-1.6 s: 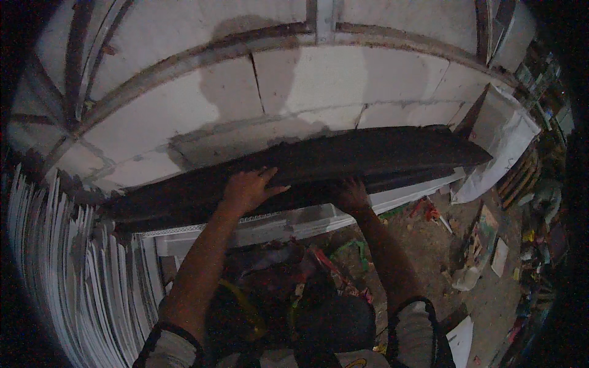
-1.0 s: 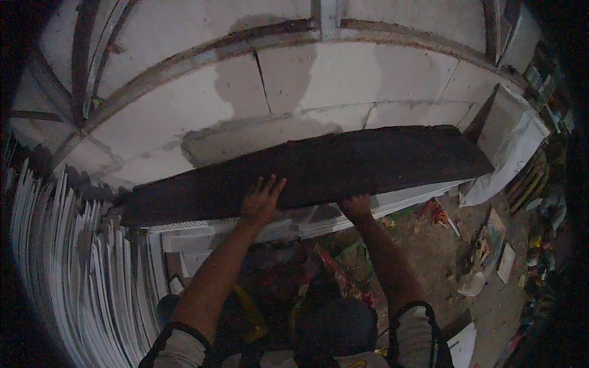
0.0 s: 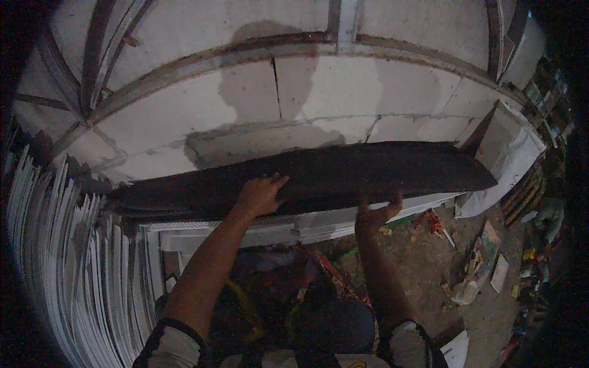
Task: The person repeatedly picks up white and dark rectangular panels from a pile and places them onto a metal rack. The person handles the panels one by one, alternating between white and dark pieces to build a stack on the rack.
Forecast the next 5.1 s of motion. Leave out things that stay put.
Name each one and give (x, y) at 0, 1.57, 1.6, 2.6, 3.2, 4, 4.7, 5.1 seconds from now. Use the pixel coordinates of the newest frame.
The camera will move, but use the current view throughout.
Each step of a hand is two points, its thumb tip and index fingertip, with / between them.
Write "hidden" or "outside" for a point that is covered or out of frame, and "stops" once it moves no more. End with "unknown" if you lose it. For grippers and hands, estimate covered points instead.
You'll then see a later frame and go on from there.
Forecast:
long dark foam panel bundle: (318, 178) (243, 147) (233, 150) hidden hidden hidden hidden hidden
left hand: (280, 201)/(285, 178) (209, 188)/(218, 156) (203, 187)/(212, 153) unknown
right hand: (366, 190)/(389, 185) (397, 192)/(387, 163) (403, 197)/(394, 168) unknown

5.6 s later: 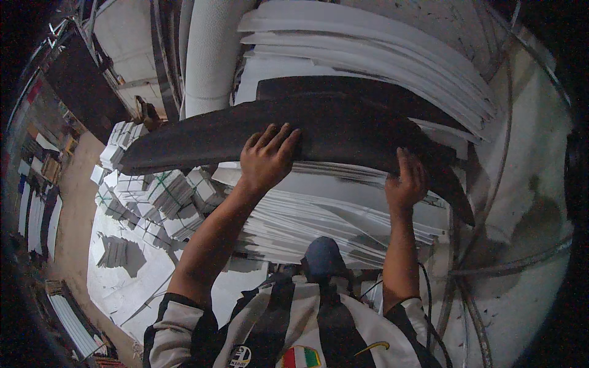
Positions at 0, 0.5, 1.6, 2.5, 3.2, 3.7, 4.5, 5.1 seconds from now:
long dark foam panel bundle: (322, 131) (315, 104) outside (365, 13) (367, 15) (422, 37) stops
left hand: (293, 146)/(298, 130) (286, 124)/(288, 109) outside (349, 34)/(351, 15) (358, 32)/(354, 11) (357, 47)/(350, 24) (357, 115)/(344, 98) (371, 159)/(367, 138)
right hand: (398, 173)/(401, 149) (389, 143)/(390, 121) (429, 27)/(429, 11) (411, 40)/(410, 26) (404, 39)/(411, 26) (397, 61)/(406, 48) (370, 108)/(382, 93) (375, 153)/(392, 137)

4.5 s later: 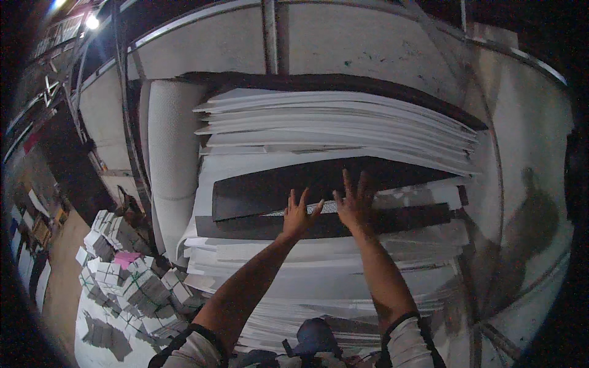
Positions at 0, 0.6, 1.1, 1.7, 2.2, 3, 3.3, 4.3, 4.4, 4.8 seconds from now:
left hand: (322, 205)/(305, 187) (343, 256)/(335, 233) (374, 301)/(373, 279) (397, 336)/(399, 317) (395, 361)/(398, 349) outside outside outside outside outside
right hand: (336, 194)/(346, 171) (347, 247)/(364, 224) (386, 287)/(409, 266) (414, 326)/(439, 311) (396, 365)/(420, 356) outside outside outside outside outside

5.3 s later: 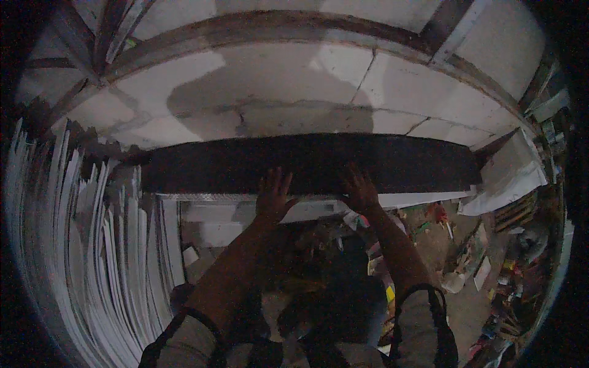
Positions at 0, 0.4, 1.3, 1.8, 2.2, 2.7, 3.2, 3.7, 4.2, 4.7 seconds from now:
long dark foam panel: (313, 164) (321, 163) (323, 151) (311, 148) (273, 129) (78, 212) hidden hidden hidden hidden
left hand: (300, 198)/(290, 172) (287, 191)/(287, 162) (263, 169)/(271, 150) (246, 164)/(253, 143) (218, 159)/(224, 135) (56, 255)/(40, 213) unknown
right hand: (341, 195)/(338, 171) (345, 190)/(340, 171) (377, 164)/(374, 145) (388, 166)/(380, 152) (398, 152)/(395, 135) (403, 201)/(399, 170) unknown

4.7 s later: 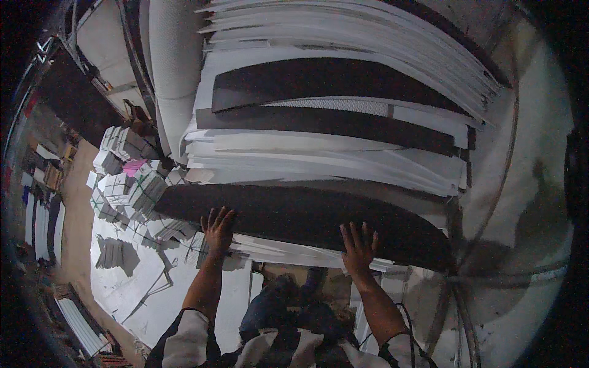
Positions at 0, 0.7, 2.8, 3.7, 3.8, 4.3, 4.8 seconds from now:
long dark foam panel: (299, 217) (305, 200) (431, 262) (431, 262) (431, 262) hidden hidden
left hand: (230, 222)/(232, 212) (252, 211)/(260, 202) (341, 274)/(353, 258) (356, 329)/(371, 325) (354, 330)/(368, 327) (362, 327)/(375, 327) (377, 332)/(384, 333)
right hand: (348, 248)/(343, 227) (348, 234)/(342, 216) (356, 279)/(374, 275) (356, 346)/(363, 350) (354, 348)/(363, 351) (355, 356)/(363, 359) (359, 362)/(369, 363)

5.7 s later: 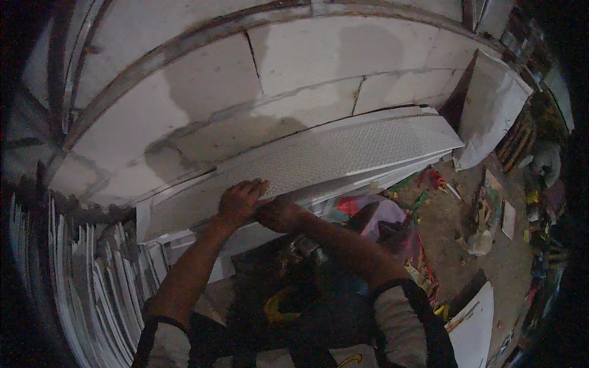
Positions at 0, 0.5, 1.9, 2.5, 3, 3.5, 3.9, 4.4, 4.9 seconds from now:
white textured foam panel bundle: (299, 166) (299, 177) (300, 144) (281, 159) (287, 156) (273, 136) (156, 146) hidden hidden
left hand: (267, 203)/(266, 184) (270, 226)/(270, 198) (231, 185)/(240, 164) (237, 197)/(242, 175) (241, 186)/(244, 173) (201, 163)/(204, 153) (64, 173)/(67, 152) unknown
right hand: (268, 223)/(255, 217) (349, 188)/(342, 166) (324, 182)/(314, 172) (327, 156)/(318, 143) (336, 163)/(328, 148) (361, 132)/(344, 115) (355, 132)/(323, 95) unknown

